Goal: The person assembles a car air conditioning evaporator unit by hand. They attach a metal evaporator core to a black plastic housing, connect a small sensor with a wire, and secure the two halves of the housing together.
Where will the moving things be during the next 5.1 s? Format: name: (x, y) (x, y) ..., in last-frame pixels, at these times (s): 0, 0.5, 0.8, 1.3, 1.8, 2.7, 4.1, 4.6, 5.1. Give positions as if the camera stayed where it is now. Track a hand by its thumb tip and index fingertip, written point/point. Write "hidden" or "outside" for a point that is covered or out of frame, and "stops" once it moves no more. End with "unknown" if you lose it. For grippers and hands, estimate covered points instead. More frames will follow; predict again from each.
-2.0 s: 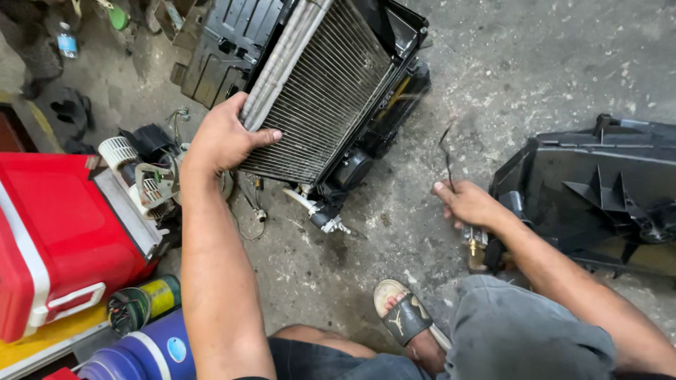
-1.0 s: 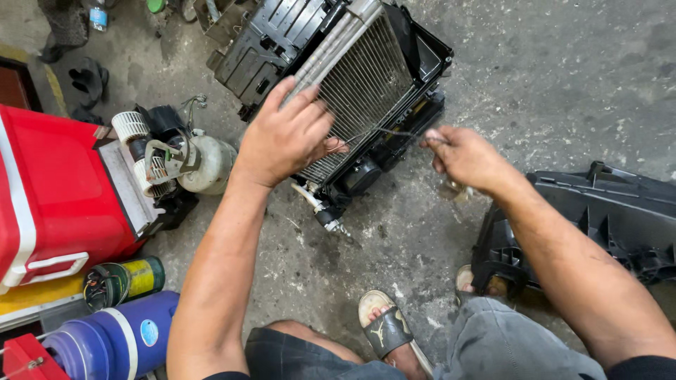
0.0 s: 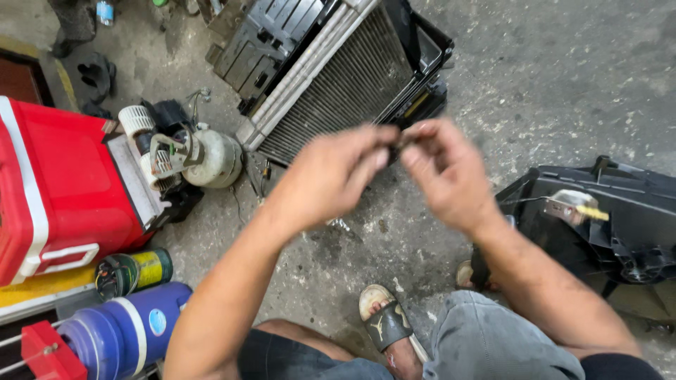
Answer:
finned metal evaporator core: (333, 84) (333, 84) (333, 84) (333, 84) (339, 81) (365, 125) (390, 155) stops
small thermostat sensor with wire: (570, 207) (490, 151) (455, 155) (432, 164) (445, 84) outside hidden hidden outside
left hand: (386, 157)/(395, 134) (357, 222)/(361, 221) (355, 202)/(364, 204) (355, 201)/(350, 199) (310, 111)/(279, 94) (369, 172)/(362, 128) (262, 196)/(257, 199) (230, 174)/(221, 161) (197, 226)/(192, 219)
right hand: (407, 154)/(404, 149) (363, 211)/(361, 207) (369, 203)/(370, 197) (370, 205)/(364, 195) (439, 130)/(430, 125) (368, 48)/(376, 37) (445, 78)/(445, 66) (458, 68)/(470, 59) (430, 67)/(433, 57)

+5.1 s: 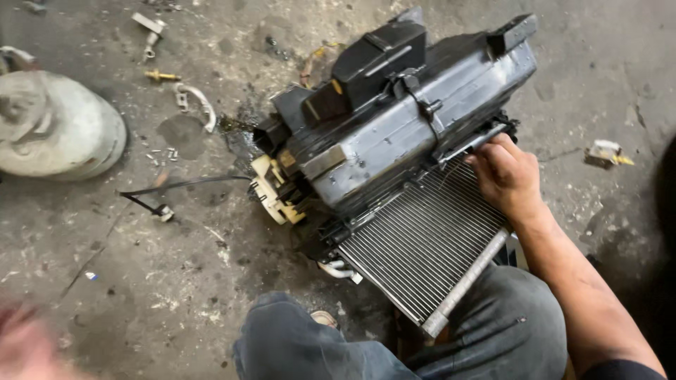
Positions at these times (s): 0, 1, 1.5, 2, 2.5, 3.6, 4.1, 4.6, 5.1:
small thermostat sensor with wire: (604, 154) (582, 138) (568, 137) (567, 134) (568, 134) (585, 103) (525, 107) (513, 98) (513, 85)
left hand: (47, 288)/(28, 275) (399, 202)/(390, 197) (394, 195)/(404, 194) (409, 194)/(408, 194) (408, 189)/(408, 192) (413, 179)/(399, 176) (420, 177)/(408, 175) (412, 178)/(398, 176) (412, 178)/(397, 175)
right hand: (467, 157)/(478, 153) (449, 156)/(458, 147) (447, 155)/(457, 146) (448, 154)/(458, 146) (449, 156)/(457, 146) (441, 156)/(445, 150) (425, 182)/(421, 176) (418, 176)/(418, 170) (415, 168)/(416, 158)

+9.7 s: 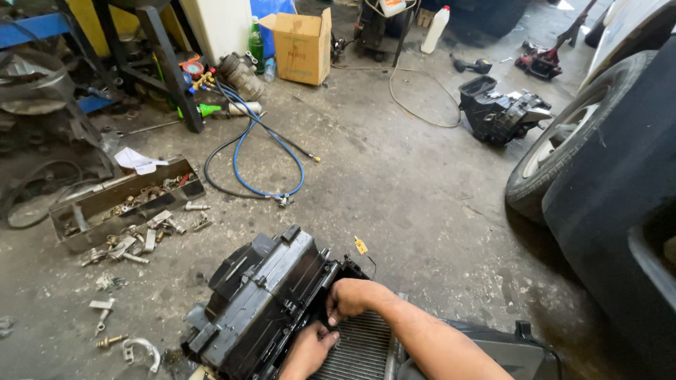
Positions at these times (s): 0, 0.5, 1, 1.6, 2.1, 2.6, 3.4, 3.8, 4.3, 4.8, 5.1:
small thermostat sensor with wire: (360, 245) (361, 246) (361, 246) (361, 237) (380, 233) (358, 244) hidden hidden (433, 264) (388, 230) (403, 249)
left hand: (337, 333)/(327, 334) (339, 335)/(334, 332) (342, 339)/(336, 336) (340, 338)/(336, 335) (335, 322)/(333, 317) (324, 316)/(329, 310) (345, 335)/(343, 317) (341, 333)/(337, 328) (347, 340)/(342, 336) stops
right hand: (332, 325)/(332, 318) (332, 324)/(331, 317) (331, 324)/(330, 317) (327, 318)/(326, 312) (320, 312)/(319, 303) (322, 308)/(322, 305) (335, 318)/(348, 317) (332, 323)/(348, 321) (436, 235)/(440, 230) (415, 248)/(404, 246) (397, 255)/(390, 252)

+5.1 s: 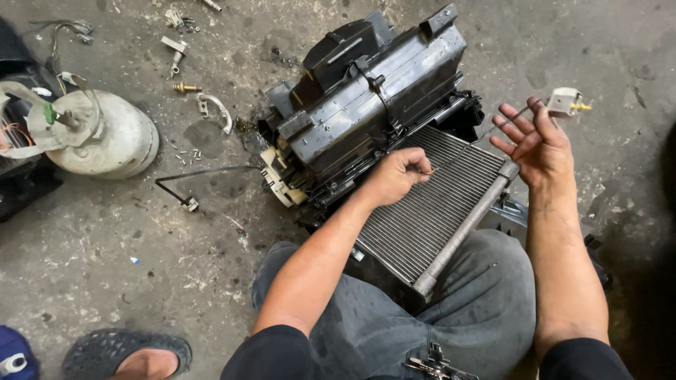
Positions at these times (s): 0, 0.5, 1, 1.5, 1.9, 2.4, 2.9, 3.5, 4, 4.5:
finned metal evaporator core: (428, 209) (428, 209) (428, 209) (436, 203) (435, 200) (429, 203) (444, 208) (444, 208) (444, 208) (429, 217)
small thermostat sensor with wire: (564, 102) (580, 105) (608, 124) (605, 134) (612, 138) (618, 143) (560, 148) (563, 166) (555, 173) (509, 138)
left hand: (426, 177)/(425, 176) (424, 179)/(426, 175) (427, 199)/(432, 193) (425, 222)/(430, 192) (435, 224)/(433, 193) (437, 227)/(427, 188) (389, 188)/(378, 177) (434, 175)/(444, 141) (491, 199)/(509, 172) (509, 176)/(526, 81)
right hand: (544, 108)/(529, 101) (531, 115)/(527, 101) (540, 127)/(539, 114) (540, 140)/(532, 122) (539, 136)/(527, 128) (524, 131)/(515, 121) (503, 145)/(496, 133) (485, 166)/(473, 147) (464, 189)/(450, 172) (446, 165)/(440, 150)

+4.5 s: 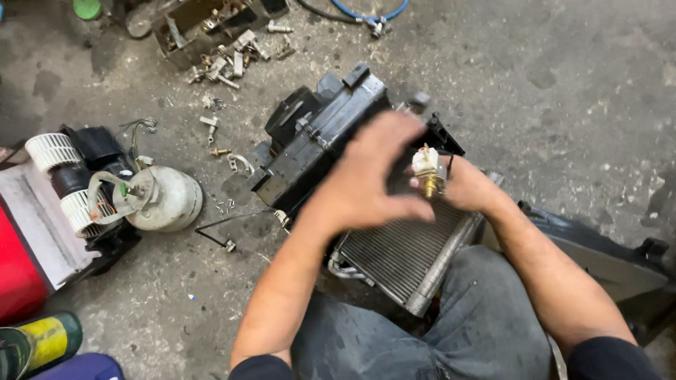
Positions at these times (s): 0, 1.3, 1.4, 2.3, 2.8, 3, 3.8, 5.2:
finned metal evaporator core: (401, 243) (363, 192) (348, 181) (343, 154) (353, 154) (358, 152) (368, 159) (390, 193)
small thermostat sensor with wire: (427, 166) (398, 81) (383, 78) (251, 51) (251, 51) (251, 51) (251, 51) (371, 53)
black plastic evaporator housing: (325, 142) (325, 142) (325, 142) (325, 142) (320, 126) (320, 125) (301, 131) (301, 131)
left hand: (423, 202)/(409, 121) (337, 246)/(335, 196) (320, 232)/(315, 187) (327, 131)/(325, 132) (341, 129)/(331, 130) (342, 132)/(330, 128) (360, 153)/(339, 144) (378, 223)/(384, 186)
right hand: (419, 189)/(414, 176) (386, 140)/(396, 136) (364, 128)/(379, 124) (397, 77)/(406, 89) (408, 140)/(413, 137) (419, 113)/(424, 118) (415, 85)/(426, 82) (430, 137)/(429, 138)

